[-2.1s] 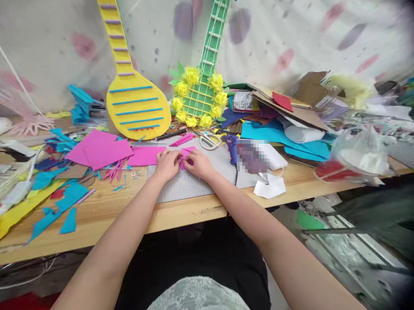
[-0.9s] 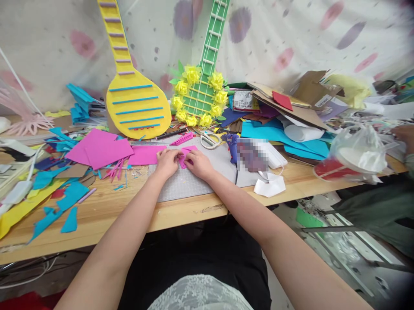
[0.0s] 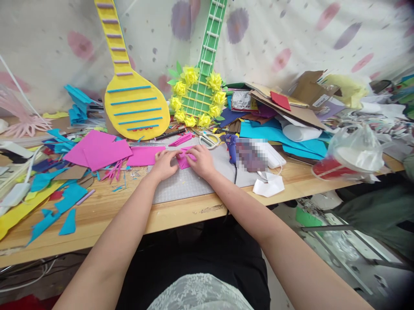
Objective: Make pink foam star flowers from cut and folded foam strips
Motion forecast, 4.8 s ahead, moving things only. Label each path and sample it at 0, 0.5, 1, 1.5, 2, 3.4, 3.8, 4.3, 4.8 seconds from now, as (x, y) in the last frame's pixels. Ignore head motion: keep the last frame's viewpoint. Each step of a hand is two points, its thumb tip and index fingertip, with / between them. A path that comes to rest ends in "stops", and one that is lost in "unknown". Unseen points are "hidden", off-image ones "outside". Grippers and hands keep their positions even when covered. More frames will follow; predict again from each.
left hand: (178, 164)/(183, 153) (183, 159)/(181, 148) (181, 149)/(184, 136) (178, 147)/(184, 134) (175, 158)/(178, 152) (176, 158)/(175, 150) (176, 158)/(178, 156) (178, 158)/(181, 158) (183, 158)/(181, 157)
right hand: (187, 156)/(185, 155) (202, 155)/(193, 148) (197, 158)/(188, 148) (197, 157)/(189, 148) (195, 157)/(191, 150) (192, 155)/(191, 150) (191, 154)/(192, 153) stops

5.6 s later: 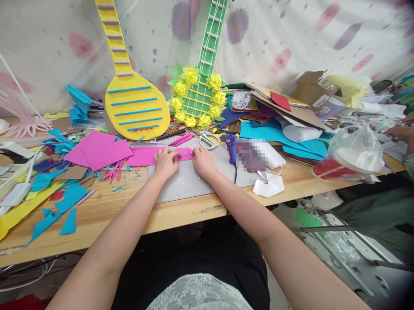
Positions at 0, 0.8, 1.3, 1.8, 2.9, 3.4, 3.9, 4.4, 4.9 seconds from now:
left hand: (176, 159)/(181, 158) (173, 157)/(178, 155) (192, 151)/(195, 149) (187, 146)/(194, 142) (176, 164)/(183, 154) (178, 159)/(179, 155) (180, 156)/(176, 151) stops
right hand: (196, 156)/(192, 155) (198, 155)/(193, 152) (202, 151)/(203, 145) (203, 149)/(204, 144) (197, 156)/(193, 157) (194, 156)/(193, 154) (192, 156)/(193, 150) stops

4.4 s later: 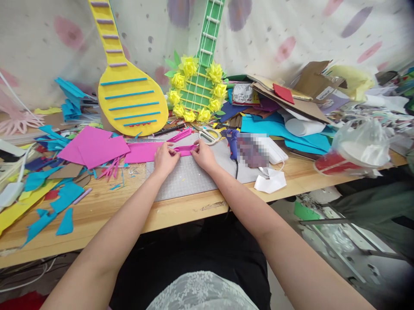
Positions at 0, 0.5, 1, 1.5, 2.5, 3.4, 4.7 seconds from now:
left hand: (179, 153)/(174, 146) (179, 153)/(174, 145) (180, 153)/(182, 154) (183, 152)/(182, 154) (171, 154)/(179, 152) (182, 153)/(180, 152) (181, 154)/(182, 153)

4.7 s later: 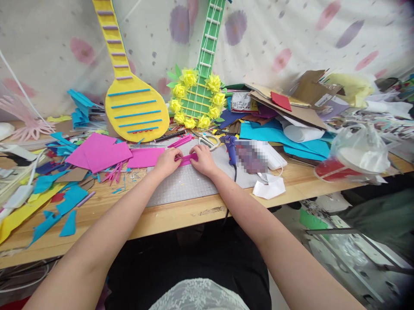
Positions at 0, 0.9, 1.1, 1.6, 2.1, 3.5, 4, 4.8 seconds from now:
small pleated pink foam piece: (186, 159) (186, 160) (190, 153) (192, 149) (192, 151) (189, 158) (189, 159) (189, 163)
left hand: (181, 159)/(183, 158) (185, 164)/(183, 159) (187, 158)/(183, 158) (194, 158)/(191, 158) (192, 161)/(192, 160) (197, 159)/(193, 160) (195, 155)/(192, 157) (197, 159)/(193, 162)
right hand: (192, 158)/(189, 154) (190, 161)/(189, 157) (191, 153)/(195, 143) (190, 148)/(197, 143) stops

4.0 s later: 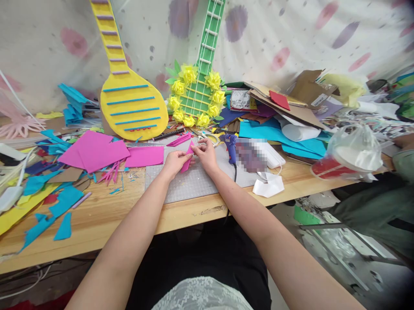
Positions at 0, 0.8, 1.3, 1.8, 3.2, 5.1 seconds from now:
small pleated pink foam piece: (188, 158) (189, 162) (191, 160) (189, 159) (196, 153) (186, 143)
left hand: (194, 154)/(192, 156) (197, 158)/(193, 161) (197, 161)/(194, 162) (195, 154)/(194, 156) (191, 158)/(187, 165) unknown
right hand: (191, 145)/(199, 143) (190, 146)/(198, 141) (194, 141)/(200, 140) (189, 148)/(195, 143) (199, 141)/(207, 140) (198, 145)/(202, 142)

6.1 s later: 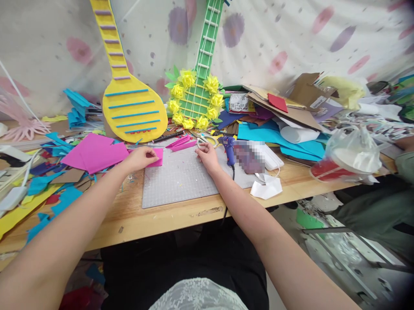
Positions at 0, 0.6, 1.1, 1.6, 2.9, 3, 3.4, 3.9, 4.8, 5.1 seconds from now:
wide creased pink foam strip: (149, 158) (163, 147) (172, 160) (182, 151) (184, 154) (183, 154) (181, 158) (179, 161) (159, 161) (155, 157)
left hand: (158, 158)/(155, 160) (172, 147)/(171, 149) (194, 170)/(194, 172) (161, 147)/(163, 160) (178, 156)/(176, 158) (177, 156)/(174, 158) (171, 166)/(167, 165) (174, 161)/(168, 146) (159, 151)/(155, 141) (155, 150)/(145, 134)
right hand: (196, 150)/(200, 146) (186, 153)/(189, 145) (185, 155)/(191, 145) (197, 145)/(201, 139) (202, 143)/(206, 140) (201, 143)/(205, 139) (200, 145)/(204, 141) (194, 149)/(199, 143) (201, 140)/(200, 137) (202, 139)/(201, 135)

